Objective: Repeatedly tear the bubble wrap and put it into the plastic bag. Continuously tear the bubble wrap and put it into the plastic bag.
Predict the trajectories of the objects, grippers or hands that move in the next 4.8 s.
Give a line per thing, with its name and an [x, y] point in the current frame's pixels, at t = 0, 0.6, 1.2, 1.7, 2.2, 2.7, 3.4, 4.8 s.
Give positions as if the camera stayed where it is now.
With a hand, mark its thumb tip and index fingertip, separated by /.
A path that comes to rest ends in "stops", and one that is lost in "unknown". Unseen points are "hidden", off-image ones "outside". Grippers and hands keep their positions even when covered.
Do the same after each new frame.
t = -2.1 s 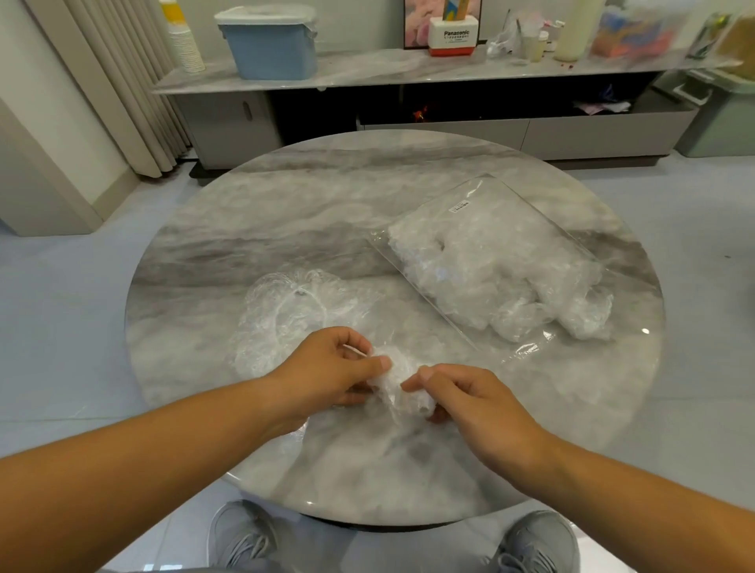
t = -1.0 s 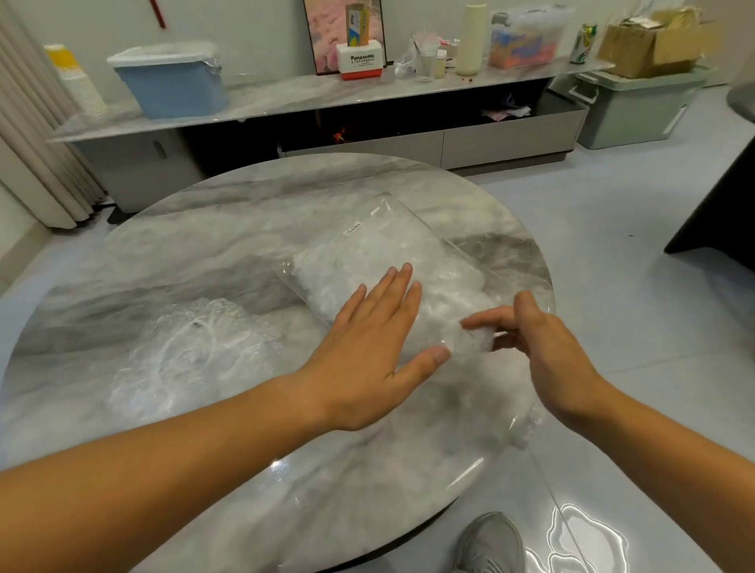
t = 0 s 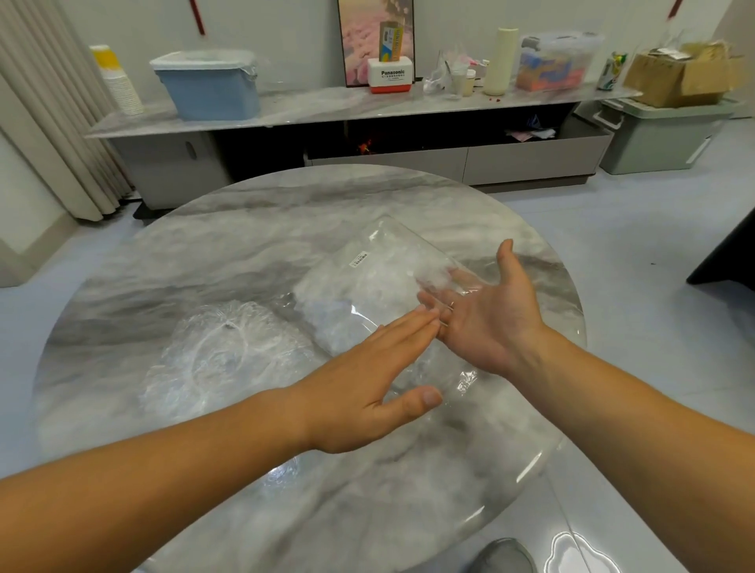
clear crinkled plastic wrap piece: [224, 358] [224, 358] [224, 358] [224, 358] [224, 358] [224, 358] [241, 376] [306, 426]
left hand: [440, 389]/[441, 315] [422, 379]/[425, 313] [424, 384]/[430, 321] [423, 391]/[426, 324] [354, 357]/[364, 315] [223, 416]/[222, 396] [226, 381]/[230, 349] [286, 434]/[276, 440]
right hand: [505, 238]/[441, 265] [519, 290]/[469, 308] [507, 245]/[449, 264] [522, 285]/[488, 291] [441, 317]/[399, 355] [298, 389]/[302, 374] [267, 413]/[270, 390] [332, 432]/[341, 444]

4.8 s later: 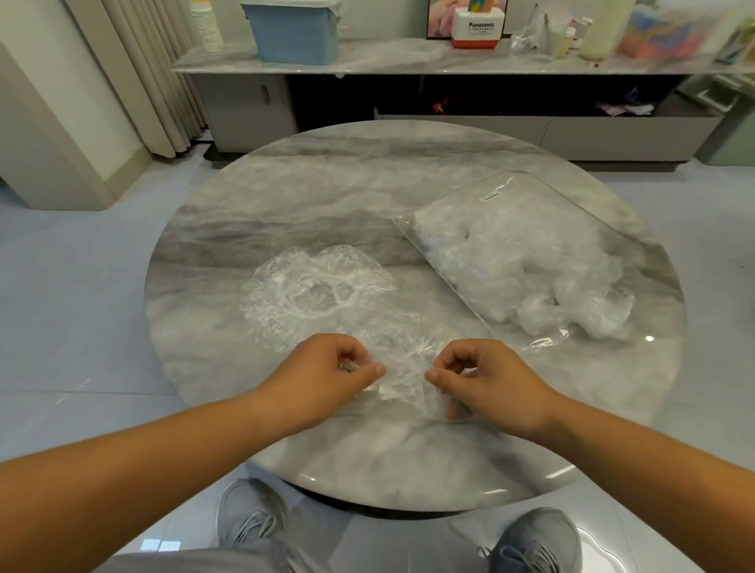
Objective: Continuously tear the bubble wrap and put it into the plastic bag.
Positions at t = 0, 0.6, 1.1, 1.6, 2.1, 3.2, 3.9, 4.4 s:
clear crinkled plastic wrap piece: [401, 364] [401, 371] [402, 395] [399, 393] [388, 394] [426, 395] [414, 407] [393, 396]
left hand: [384, 367]/[373, 371] [374, 361]/[368, 294] [400, 369]/[379, 297] [394, 374]/[373, 345] [391, 388]/[349, 349] [403, 373]/[409, 382] [422, 363]/[423, 381] [411, 371]/[383, 347]
right hand: [428, 373]/[436, 385] [432, 386]/[434, 361] [437, 320]/[428, 337] [429, 395]/[459, 430] [406, 401]/[396, 379] [450, 364]/[449, 335] [425, 401]/[400, 393] [400, 453]/[385, 413]

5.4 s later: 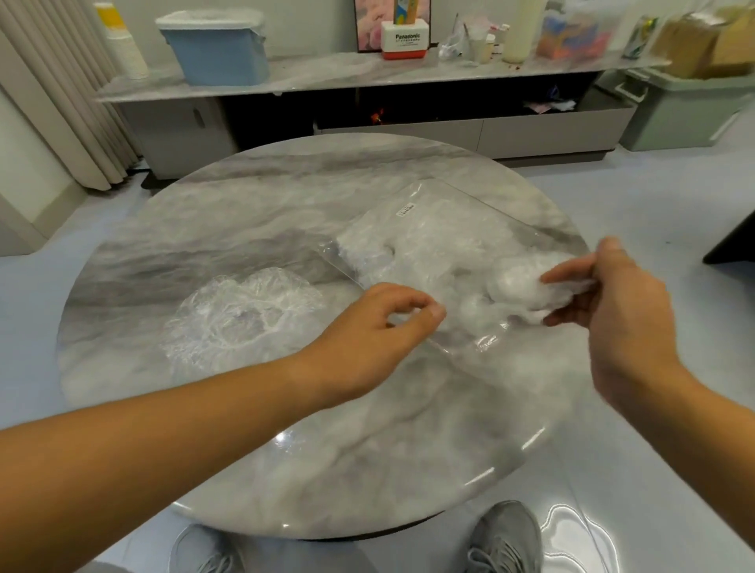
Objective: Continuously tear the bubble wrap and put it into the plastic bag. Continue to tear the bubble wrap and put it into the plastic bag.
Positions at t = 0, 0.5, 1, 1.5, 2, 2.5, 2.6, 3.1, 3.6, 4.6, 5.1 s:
clear plastic bag: [446, 260] [446, 253] [432, 261] [415, 264] [445, 273] [440, 268] [440, 268] [426, 264] [426, 279] stops
clear crinkled plastic wrap piece: [537, 284] [517, 300] hidden hidden hidden hidden hidden hidden hidden hidden hidden
clear crinkled plastic wrap piece: [245, 321] [245, 321] [245, 321] [245, 321] [245, 321] [245, 321] [245, 321] [245, 321] [245, 321] [277, 351] [315, 397]
left hand: [438, 304]/[443, 309] [497, 363]/[472, 291] [469, 366]/[459, 295] [446, 366]/[445, 297] [449, 377]/[444, 304] [467, 376]/[456, 297] [470, 381]/[458, 299] [452, 381]/[446, 302] [385, 359]/[389, 305] [279, 436]/[290, 403] [296, 464]/[297, 427]
right hand: [604, 237]/[543, 282] [586, 265]/[519, 300] [555, 226]/[475, 249] [525, 208]/[466, 230] [536, 236]/[479, 253] [560, 249]/[500, 265] [560, 249]/[491, 270] [545, 208]/[475, 237] [451, 264]/[425, 304] [308, 380]/[314, 336] [333, 433]/[336, 439]

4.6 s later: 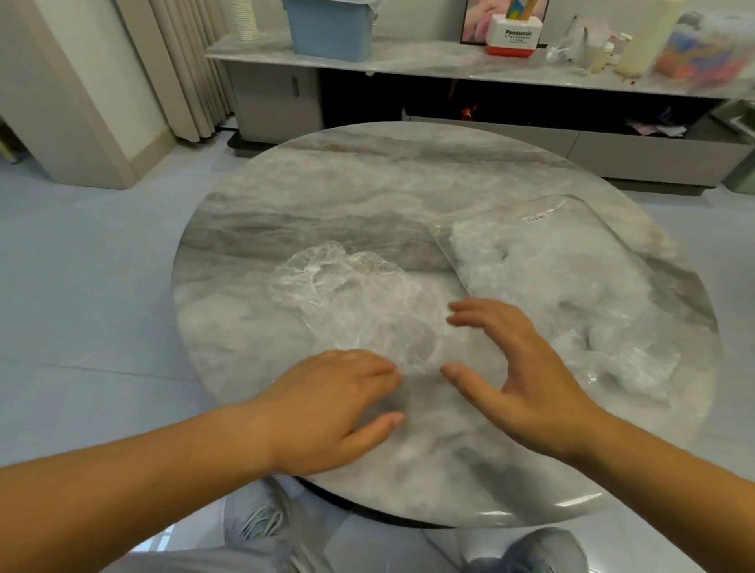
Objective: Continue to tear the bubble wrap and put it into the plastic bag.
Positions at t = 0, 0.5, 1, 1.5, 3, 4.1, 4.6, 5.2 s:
clear crinkled plastic wrap piece: [383, 328] [412, 382] [406, 375] [407, 383] [373, 411] [430, 401] [407, 405] [422, 403]
left hand: [400, 413]/[399, 383] [405, 443]/[406, 407] [379, 379]/[366, 353] [378, 390]/[393, 316] [390, 391]/[357, 387] [416, 390]/[428, 389] [401, 361]/[410, 364] [425, 405]/[399, 392]
right hand: [443, 365]/[442, 323] [440, 422]/[441, 427] [440, 393]/[443, 374] [436, 369]/[449, 334] [416, 470]/[401, 429] [431, 383]/[445, 373] [417, 456]/[408, 419] [423, 468]/[400, 418]

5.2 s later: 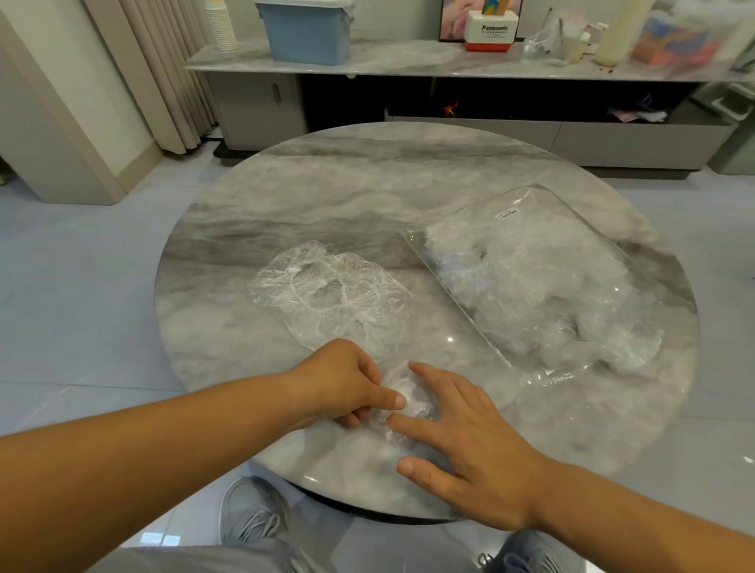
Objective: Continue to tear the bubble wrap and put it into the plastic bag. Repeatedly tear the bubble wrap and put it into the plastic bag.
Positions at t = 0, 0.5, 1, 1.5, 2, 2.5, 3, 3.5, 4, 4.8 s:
clear plastic bag: [533, 281] [533, 281] [540, 268] [533, 261] [521, 266] [514, 266] [511, 263] [519, 286] stops
clear crinkled plastic wrap piece: [403, 399] [448, 331] [699, 331] [595, 299] hidden hidden hidden hidden hidden hidden
clear crinkled plastic wrap piece: [334, 298] [334, 298] [334, 298] [334, 298] [334, 298] [334, 298] [334, 298] [334, 298] [329, 299] [329, 388]
left hand: [406, 402]/[380, 390] [447, 325]/[425, 331] [601, 352]/[596, 335] [625, 360]/[594, 289] [592, 362]/[580, 295] [587, 367]/[572, 293] [576, 365]/[565, 294] [502, 322]/[495, 289] [333, 337]/[322, 365] [354, 473]/[365, 411]
right hand: [401, 464]/[381, 416] [498, 347]/[456, 333] outside/[711, 324] [702, 278]/[586, 283] [677, 217]/[561, 240] [669, 233]/[576, 257] [668, 220]/[562, 240] [641, 268]/[573, 303] [370, 343]/[370, 366] [357, 468]/[356, 410]

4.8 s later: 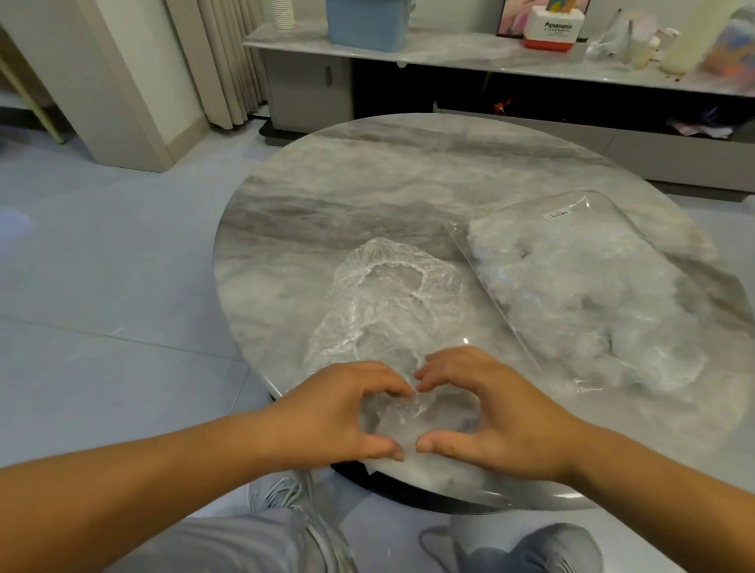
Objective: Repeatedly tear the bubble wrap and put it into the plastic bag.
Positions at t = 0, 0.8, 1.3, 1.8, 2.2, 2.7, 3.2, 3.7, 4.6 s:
clear crinkled plastic wrap piece: [380, 366] [411, 381] [413, 382] [433, 416] [408, 397] [405, 401] [390, 395] [405, 403] [446, 398]
left hand: [406, 448]/[418, 392] [404, 385]/[386, 364] [397, 389]/[386, 302] [401, 397]/[395, 306] [417, 358]/[392, 342] [413, 383]/[361, 365] [400, 373]/[370, 351] [437, 380]/[419, 367] [434, 390]/[439, 369]
right hand: [417, 443]/[411, 389] [424, 385]/[435, 395] [428, 338]/[446, 304] [436, 352]/[441, 369] [430, 430]/[429, 432] [433, 427]/[422, 421] [421, 452]/[409, 415] [430, 472]/[408, 413] [459, 381]/[460, 373]

